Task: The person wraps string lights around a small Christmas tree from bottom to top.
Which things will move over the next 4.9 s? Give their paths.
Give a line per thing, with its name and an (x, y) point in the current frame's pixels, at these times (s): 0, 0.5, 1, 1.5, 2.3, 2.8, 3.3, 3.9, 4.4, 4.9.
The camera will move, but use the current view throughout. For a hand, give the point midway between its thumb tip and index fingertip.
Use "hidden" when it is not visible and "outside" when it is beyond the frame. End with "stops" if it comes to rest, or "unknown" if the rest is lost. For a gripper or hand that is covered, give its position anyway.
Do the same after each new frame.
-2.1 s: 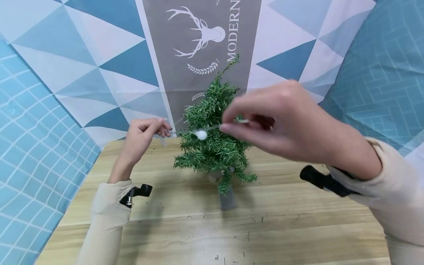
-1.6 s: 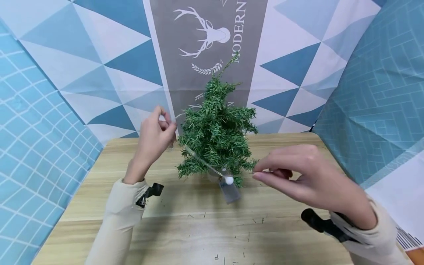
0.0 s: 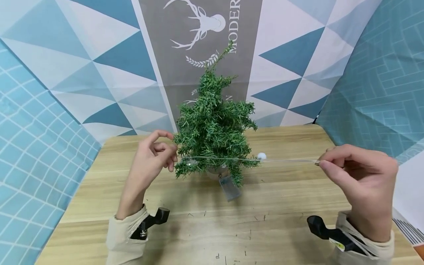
string lights with ball and snowflake bulbs: (242, 159) (255, 173) (260, 177) (266, 150) (273, 144) (267, 146) (263, 136) (269, 152) (263, 148) (267, 180)
left hand: (170, 144) (178, 144) (179, 142) (190, 140) (189, 136) (176, 133) (210, 156) (218, 157) (209, 145) (213, 154)
right hand: (320, 164) (352, 187) unknown

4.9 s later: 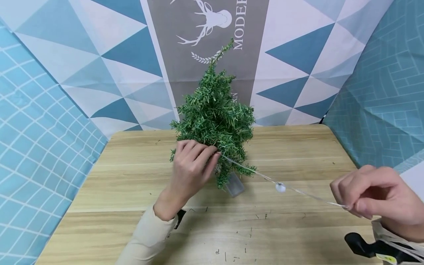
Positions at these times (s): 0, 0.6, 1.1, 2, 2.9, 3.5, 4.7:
string lights with ball and snowflake bulbs: (268, 179) (273, 146) (269, 172) (255, 131) (260, 121) (259, 124) (266, 108)
left hand: (215, 151) (212, 156) (210, 159) (208, 157) (205, 149) (207, 159) (182, 108)
right hand: (346, 197) (343, 135) (326, 152) (290, 104) (294, 87) (284, 95) (280, 59)

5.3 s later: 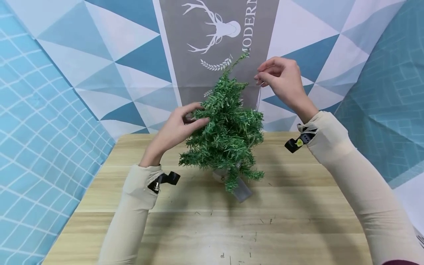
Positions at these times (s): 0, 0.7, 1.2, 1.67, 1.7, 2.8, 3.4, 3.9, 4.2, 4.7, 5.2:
small green Christmas tree: (225, 135) (232, 150) (234, 157) (234, 161) stops
string lights with ball and snowflake bulbs: (258, 109) (265, 124) (264, 125) (262, 123) (262, 123) (222, 114) (198, 123) (182, 138) (179, 141) (178, 151) (191, 158)
left hand: (205, 113) (202, 137) (206, 130) (192, 116) (193, 115) (201, 116) (184, 130) (165, 145) (163, 149) (172, 156) (192, 160)
right hand: (256, 70) (269, 74) (253, 79) (252, 97) (249, 97) (242, 97) (254, 112) (254, 116) (254, 115) (267, 116) (235, 157)

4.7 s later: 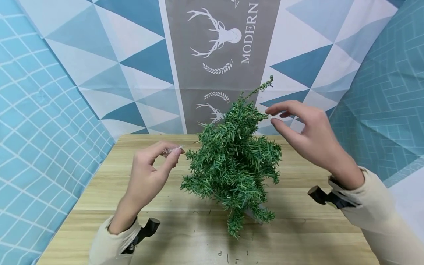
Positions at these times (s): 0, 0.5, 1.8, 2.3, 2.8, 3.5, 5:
small green Christmas tree: (233, 160) (233, 160) (234, 159) (241, 159) (242, 159) (243, 159) (248, 161)
string lights with ball and snowflake bulbs: (182, 148) (196, 154) (234, 150) (259, 132) (274, 131) (283, 114) (259, 109)
left hand: (177, 153) (197, 156) (225, 159) (213, 155) (209, 149) (217, 131) (250, 115)
right hand: (266, 117) (237, 153) (235, 152) (258, 135) (284, 125) (280, 116) (261, 106)

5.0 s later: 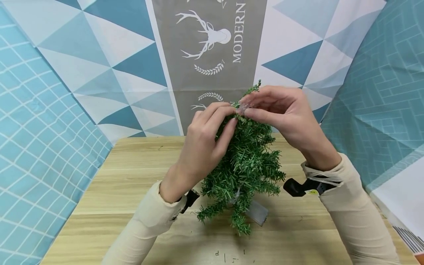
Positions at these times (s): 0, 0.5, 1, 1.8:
string lights with ball and snowflake bulbs: (243, 109) (240, 119) (230, 122) (233, 119)
left hand: (234, 115) (229, 109) (223, 115) (228, 117)
right hand: (245, 107) (242, 117) (238, 115) (240, 118)

